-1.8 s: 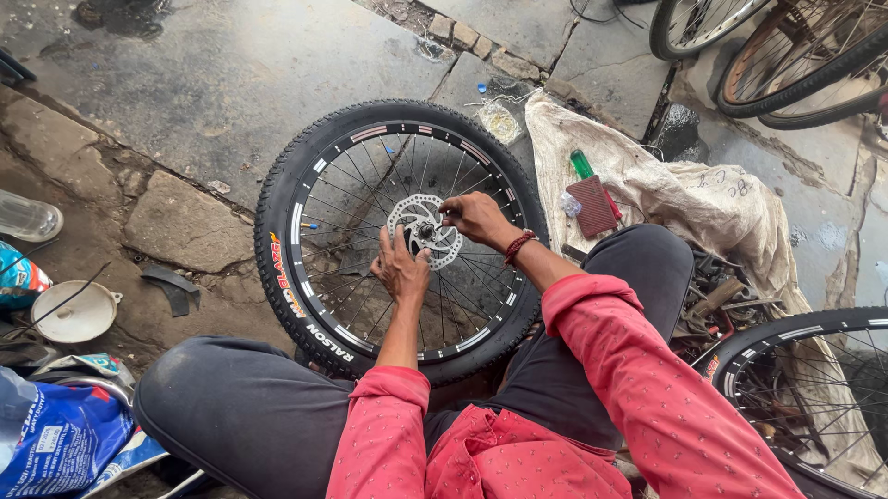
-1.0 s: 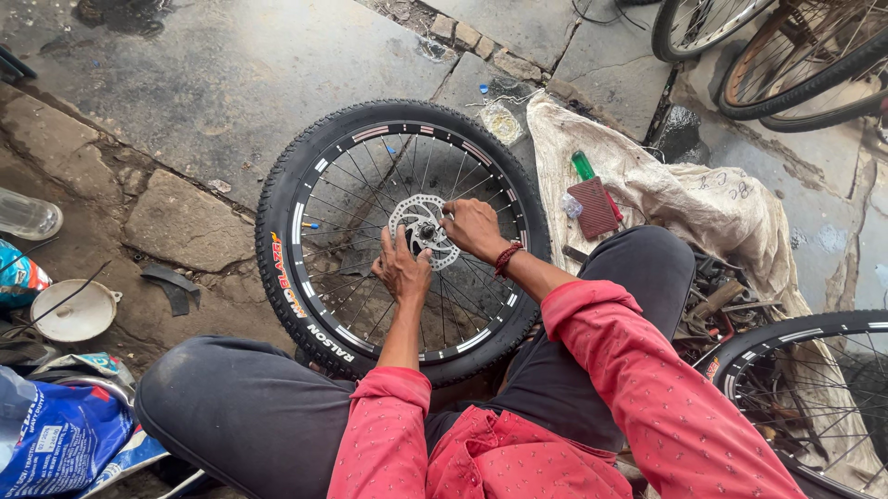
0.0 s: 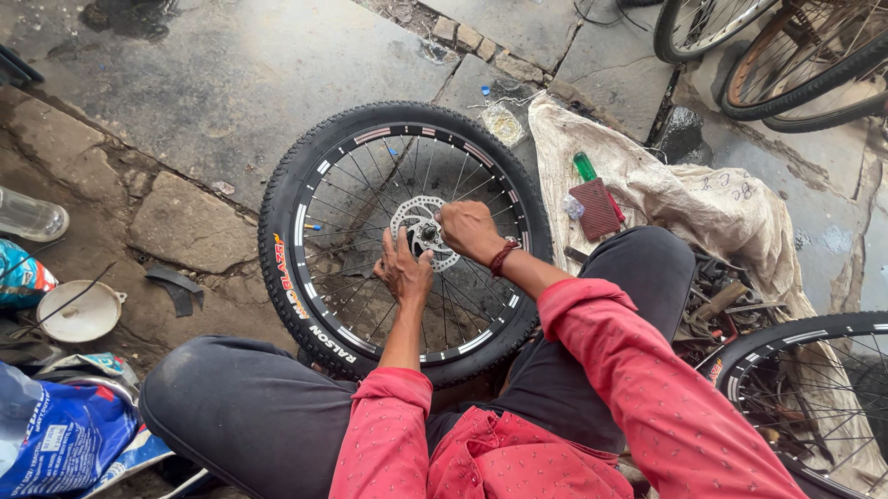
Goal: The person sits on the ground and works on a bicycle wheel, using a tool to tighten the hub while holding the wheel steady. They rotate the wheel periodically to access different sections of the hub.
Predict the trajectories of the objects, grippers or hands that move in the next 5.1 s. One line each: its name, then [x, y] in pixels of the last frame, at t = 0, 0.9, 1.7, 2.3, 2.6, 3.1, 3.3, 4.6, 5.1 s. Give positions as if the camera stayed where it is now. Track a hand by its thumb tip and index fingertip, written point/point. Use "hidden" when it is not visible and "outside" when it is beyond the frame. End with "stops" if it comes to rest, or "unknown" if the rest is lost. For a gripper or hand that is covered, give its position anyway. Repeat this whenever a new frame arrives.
right hand: [437, 217]/[455, 228] [448, 230]/[438, 210] [445, 208]/[468, 231] [453, 219]/[448, 212] [454, 234]/[452, 218] [447, 230]/[467, 218] [446, 216]/[470, 222] [456, 224]/[460, 207] [454, 208]/[476, 232]

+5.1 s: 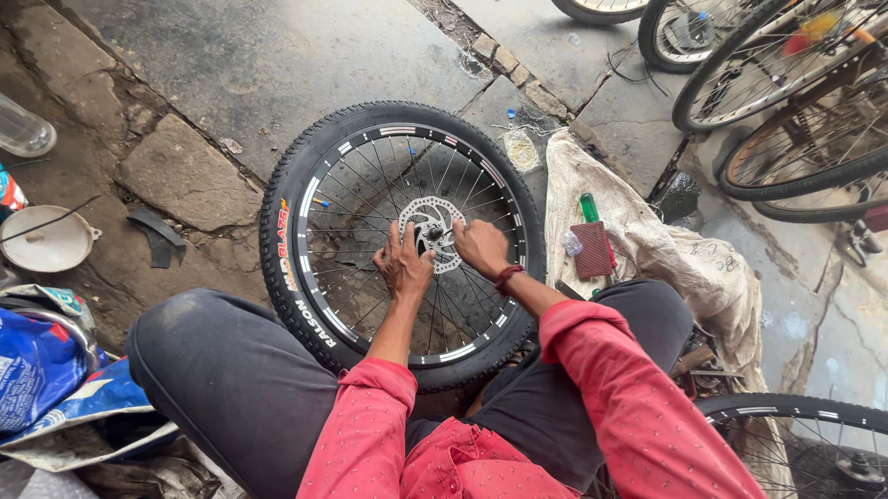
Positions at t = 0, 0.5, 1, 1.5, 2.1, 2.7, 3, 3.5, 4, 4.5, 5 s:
right hand: [456, 219]/[471, 247] [458, 226]/[458, 218] [461, 218]/[464, 215] [455, 240]/[466, 226] [444, 246]/[468, 235] [443, 211]/[457, 234] [457, 231]/[443, 210] [450, 242]/[461, 224] [445, 240]/[469, 239] [447, 228]/[453, 255] [450, 225]/[463, 243]

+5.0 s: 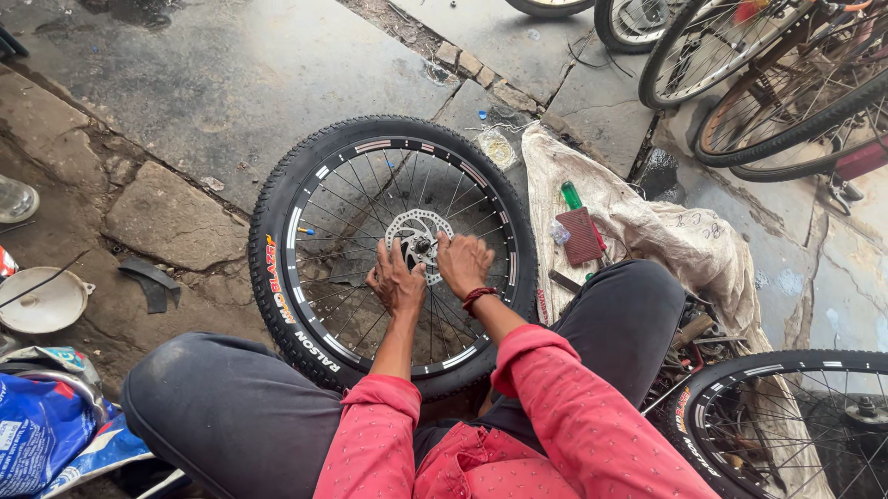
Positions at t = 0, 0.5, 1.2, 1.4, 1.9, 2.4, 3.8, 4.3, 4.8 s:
right hand: [439, 231]/[455, 247] [435, 237]/[455, 255] [439, 228]/[449, 242] [431, 224]/[452, 238] [447, 243]/[456, 236] [428, 246]/[446, 247] [439, 246]/[446, 247] [438, 236]/[446, 236] [442, 260]/[451, 241]

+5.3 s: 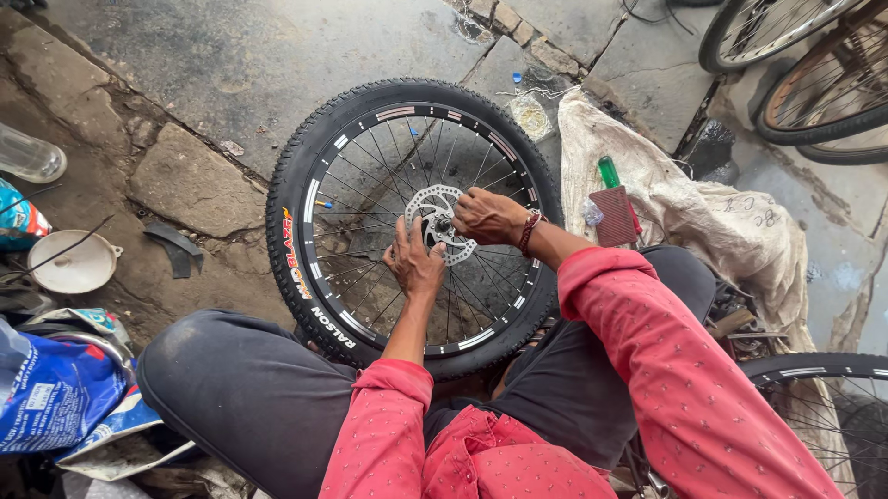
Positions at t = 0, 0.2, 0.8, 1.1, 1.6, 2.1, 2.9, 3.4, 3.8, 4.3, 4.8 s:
small metal hex key: [452, 222] [451, 223] [453, 214] [457, 213] [459, 210] [447, 210] [441, 208] [446, 213] [449, 206] [446, 211] [444, 202]
right hand: [457, 232]/[472, 220] [450, 225]/[471, 222] [463, 199]/[470, 212] [460, 194]/[474, 205] [458, 201]/[468, 203] [450, 200]/[461, 204] [444, 201]/[438, 196] [448, 210]/[453, 205] [451, 201]/[456, 189] [440, 220]/[451, 210] [446, 189]/[447, 171]

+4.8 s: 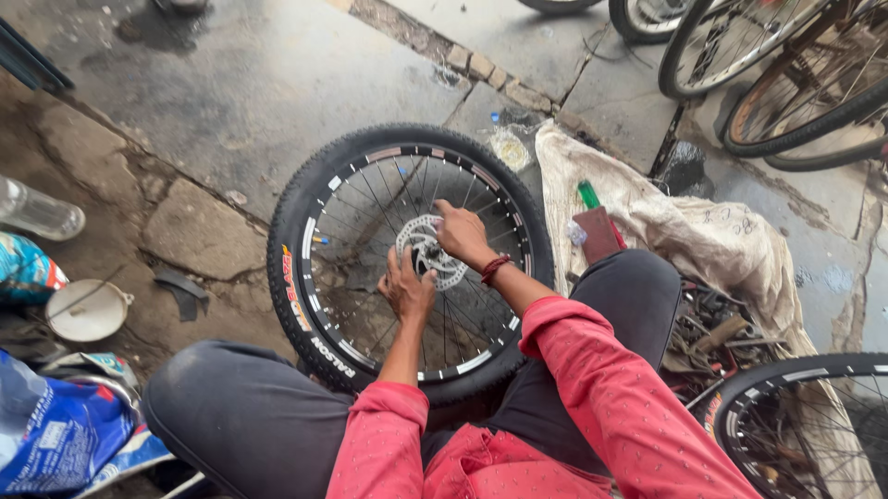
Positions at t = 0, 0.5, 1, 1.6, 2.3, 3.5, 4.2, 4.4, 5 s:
right hand: [437, 220]/[437, 204] [437, 235]/[437, 236] [423, 246]/[426, 228] [435, 249]/[439, 240] [428, 231]/[436, 221] [426, 240]/[432, 230] [427, 221]/[428, 220] [429, 223]/[431, 222] [431, 229]/[439, 228]

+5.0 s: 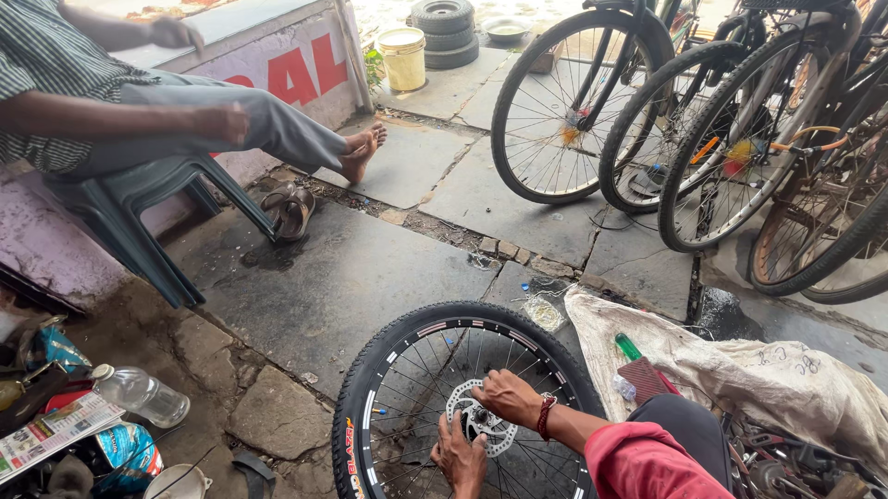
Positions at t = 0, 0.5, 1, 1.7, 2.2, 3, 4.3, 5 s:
right hand: [481, 392]/[489, 391] [490, 406]/[489, 404] [480, 403]/[495, 398] [477, 408]/[486, 382] [482, 401]/[503, 409] [477, 403]/[480, 389] [471, 397]/[493, 405] [486, 411]/[481, 384]

